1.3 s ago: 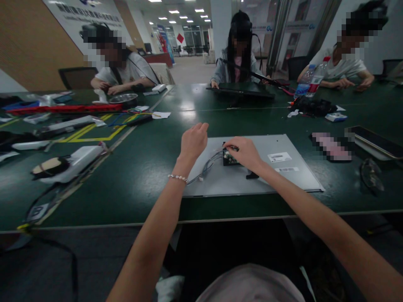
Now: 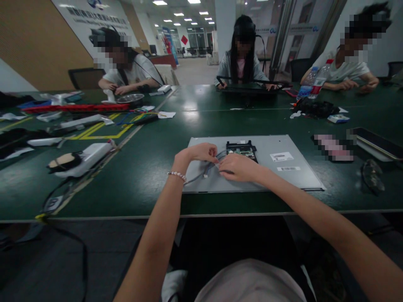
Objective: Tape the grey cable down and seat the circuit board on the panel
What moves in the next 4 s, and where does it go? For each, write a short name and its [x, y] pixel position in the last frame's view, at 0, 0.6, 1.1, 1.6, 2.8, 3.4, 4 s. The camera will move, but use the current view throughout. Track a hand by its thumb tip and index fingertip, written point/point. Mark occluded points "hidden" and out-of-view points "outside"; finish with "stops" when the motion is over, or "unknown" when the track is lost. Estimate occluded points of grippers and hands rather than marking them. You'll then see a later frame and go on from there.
grey metal display panel: [247, 163] [247, 163] [247, 163] [247, 163] [245, 163] [232, 161] [226, 162]
long white tape strip: [217, 162] [218, 163] [219, 164] [218, 163] [208, 157] stops
left hand: [216, 162]/[213, 158] [215, 160]/[214, 159] [218, 161]/[213, 158] [216, 162]/[213, 159] [208, 146]/[206, 140] [202, 142]/[197, 136] [205, 137]/[196, 127]
right hand: [222, 174]/[222, 177] [224, 173]/[224, 178] [223, 174]/[224, 178] [224, 170]/[221, 172] [274, 145]/[277, 139] [267, 147]/[267, 138] [259, 165]/[255, 150]

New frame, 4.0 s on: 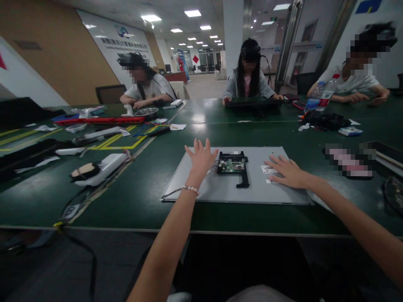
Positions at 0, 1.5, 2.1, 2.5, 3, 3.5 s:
grey metal display panel: [236, 174] [204, 165] stops
circuit board in black bracket: [232, 164] hidden [193, 151] stops
long white tape strip: [223, 171] [223, 171] [172, 152] [167, 135] [191, 138] [191, 138]
right hand: [270, 177]/[265, 162] [231, 164]/[231, 154] [232, 164]/[232, 154] unknown

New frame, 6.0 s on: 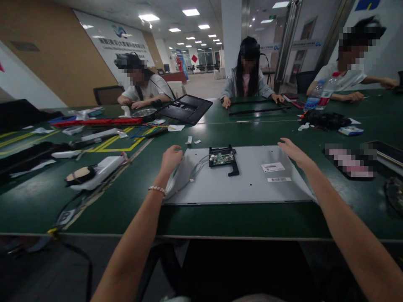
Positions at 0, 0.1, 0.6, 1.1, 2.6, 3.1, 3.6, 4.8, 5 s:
grey metal display panel: [236, 174] [240, 175] [242, 175] stops
small white tape piece: [198, 142] [198, 142] [198, 142] [198, 142] [200, 141] [202, 140] [212, 131] hidden hidden
left hand: [181, 154]/[182, 148] [184, 153]/[184, 147] [202, 154]/[200, 145] [208, 159]/[208, 152] [195, 142]/[198, 140] [197, 142]/[199, 143] [207, 135]/[208, 136] [208, 157]/[205, 159] [209, 155]/[206, 153]
right hand: [278, 142]/[279, 138] [277, 146]/[279, 139] [275, 153]/[277, 145] [269, 155]/[271, 145] [263, 157]/[261, 151] stops

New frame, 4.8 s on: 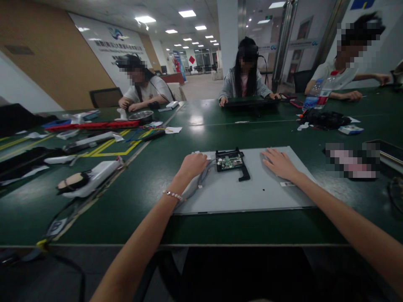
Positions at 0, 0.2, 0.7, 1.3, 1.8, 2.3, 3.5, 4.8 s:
circuit board in black bracket: [229, 161] [229, 161] [230, 161] [242, 169] [245, 171] [249, 173] stops
small white tape piece: hidden hidden hidden [209, 159] [209, 159] [209, 159] [226, 150] [249, 159]
left hand: [207, 160]/[204, 163] [208, 158]/[205, 157] [220, 170]/[222, 149] [233, 180]/[232, 153] [236, 183]/[236, 156] [240, 187]/[239, 160] [240, 188]/[240, 165] [240, 188]/[238, 157]
right hand: [265, 161]/[262, 154] [265, 161]/[262, 154] [265, 160]/[262, 153] [265, 156]/[261, 148] [255, 180]/[248, 158] [239, 158]/[233, 145] [228, 151]/[227, 151] [252, 160]/[249, 161]

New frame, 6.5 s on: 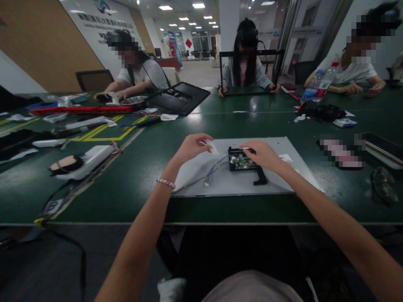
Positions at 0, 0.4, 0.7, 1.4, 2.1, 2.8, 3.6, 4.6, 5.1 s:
long white tape strip: [212, 148] [218, 163] [217, 163] [221, 165] [221, 166] [221, 166] [223, 169] [217, 160] [217, 160]
left hand: [211, 148]/[213, 142] [216, 160]/[220, 156] [218, 161]/[219, 158] [218, 159]/[221, 155] [218, 161]/[220, 161] [220, 164]/[220, 163] [223, 169]/[222, 163] [205, 166]/[209, 158] unknown
right hand: [246, 151]/[239, 149] [226, 174]/[215, 169] [224, 173]/[222, 176] [229, 170]/[227, 174] [227, 171]/[225, 175] [225, 174]/[226, 176] [250, 151]/[244, 148] [286, 152]/[281, 144] [367, 183]/[339, 178]

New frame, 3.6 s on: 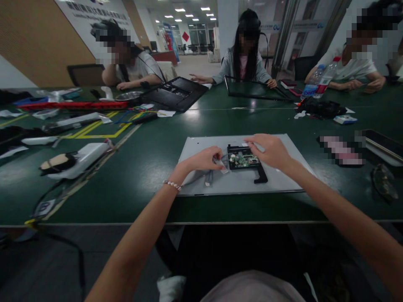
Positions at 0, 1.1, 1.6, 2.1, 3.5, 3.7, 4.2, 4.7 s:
grey metal display panel: [244, 164] [244, 164] [244, 164] [244, 164] hidden [184, 155] stops
circuit board in black bracket: [244, 159] [244, 159] [244, 159] [244, 159] [244, 159] [244, 159] [180, 144] [178, 144]
long white tape strip: [222, 167] [216, 158] stops
left hand: [222, 167]/[220, 161] [203, 165]/[208, 156] unknown
right hand: [250, 148]/[243, 146] [286, 150]/[281, 142] [373, 181]/[343, 176] [306, 165]/[298, 156] unknown

